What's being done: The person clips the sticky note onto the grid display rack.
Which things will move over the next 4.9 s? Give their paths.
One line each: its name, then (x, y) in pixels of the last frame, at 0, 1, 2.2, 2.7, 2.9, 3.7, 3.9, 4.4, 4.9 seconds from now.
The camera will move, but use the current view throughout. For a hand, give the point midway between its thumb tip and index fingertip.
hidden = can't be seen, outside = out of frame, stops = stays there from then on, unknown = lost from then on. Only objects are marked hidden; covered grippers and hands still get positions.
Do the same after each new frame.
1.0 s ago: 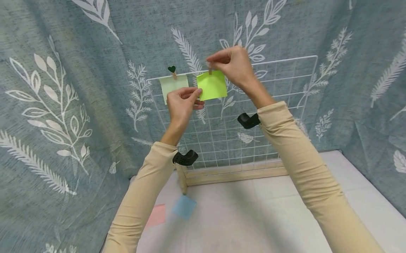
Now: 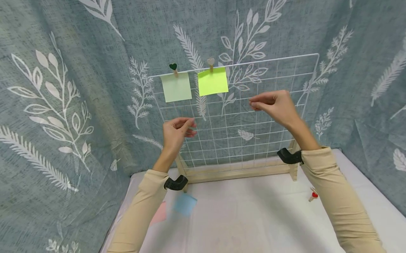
blue sticky note: (185, 204) (185, 204) (185, 204) (189, 202) (189, 202) (199, 197) (201, 196) (200, 196) (202, 192)
red heart clothespin: (313, 197) (313, 197) (313, 197) (313, 197) (312, 195) (308, 192) (306, 191) (300, 187) (299, 183)
left hand: (187, 120) (185, 155) (175, 190) (176, 191) (177, 191) (182, 192) (184, 192) (184, 187) (186, 184)
right hand: (241, 104) (272, 152) (302, 186) (305, 194) (304, 194) (297, 192) (295, 192) (289, 185) (286, 181)

